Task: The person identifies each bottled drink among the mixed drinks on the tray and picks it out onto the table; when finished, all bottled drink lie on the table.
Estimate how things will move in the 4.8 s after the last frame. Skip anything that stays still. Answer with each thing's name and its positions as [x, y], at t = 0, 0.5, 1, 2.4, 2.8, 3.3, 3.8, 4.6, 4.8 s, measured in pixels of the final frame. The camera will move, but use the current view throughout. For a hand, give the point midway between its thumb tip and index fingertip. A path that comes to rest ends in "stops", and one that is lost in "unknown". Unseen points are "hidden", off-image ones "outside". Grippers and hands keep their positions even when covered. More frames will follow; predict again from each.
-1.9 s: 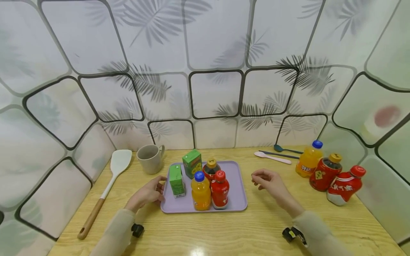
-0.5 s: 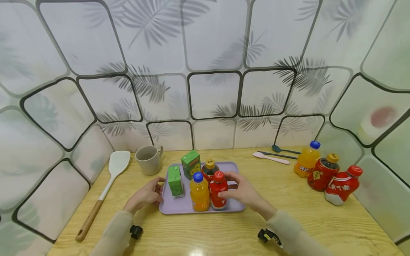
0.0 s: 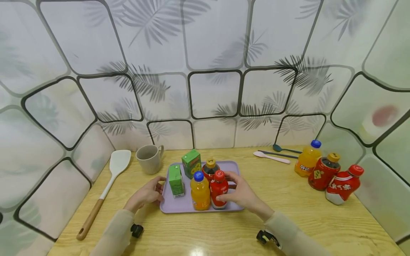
red bottle with red cap: [219, 191] [220, 190] [230, 187] [271, 169] [280, 168] [286, 166] [290, 162] [292, 160] [292, 159]
right hand: [217, 184] [218, 184] [228, 181] [272, 161] [281, 159] [288, 157] [291, 155] [294, 153] [294, 152]

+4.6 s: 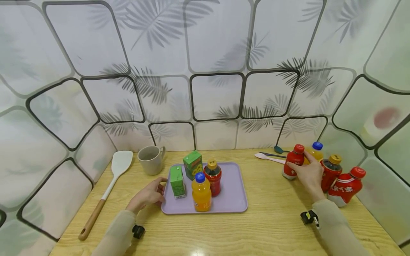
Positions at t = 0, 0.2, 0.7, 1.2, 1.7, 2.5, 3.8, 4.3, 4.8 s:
right hand: [296, 155] [296, 155] [297, 153] [296, 153] [299, 153] [278, 158] [234, 179] [220, 175] [214, 172]

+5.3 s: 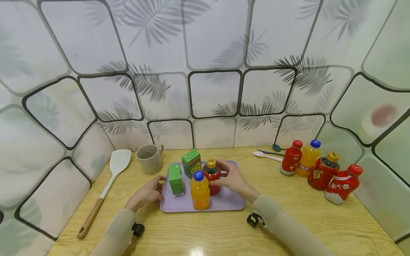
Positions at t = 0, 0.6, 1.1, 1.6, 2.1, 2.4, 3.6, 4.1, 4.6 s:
red-labeled tea bottle with yellow cap: [212, 176] [216, 176] [225, 174] [239, 172] [254, 171] [264, 172] [293, 175] [299, 175] [301, 174]
right hand: [211, 170] [216, 169] [226, 166] [240, 165] [256, 162] [268, 163] [298, 166] [303, 166] [305, 165]

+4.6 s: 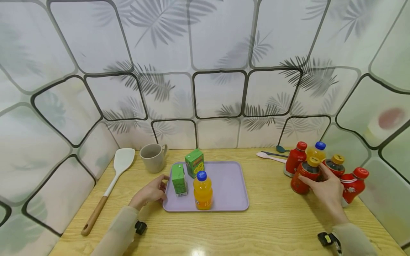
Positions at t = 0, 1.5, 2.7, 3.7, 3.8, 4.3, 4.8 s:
right hand: [309, 167] [314, 164] [290, 165] [247, 174] [245, 175] [227, 179] [213, 181]

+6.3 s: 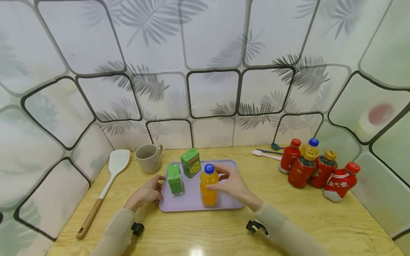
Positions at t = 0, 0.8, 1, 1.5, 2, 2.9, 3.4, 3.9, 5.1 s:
orange drink bottle with blue cap: [209, 186] [236, 180] [241, 180] [256, 179] [271, 179] [296, 181] [309, 182] [314, 185] [319, 185]
right hand: [208, 176] [236, 170] [242, 170] [257, 169] [274, 168] [301, 168] [315, 171] [317, 175] [324, 173]

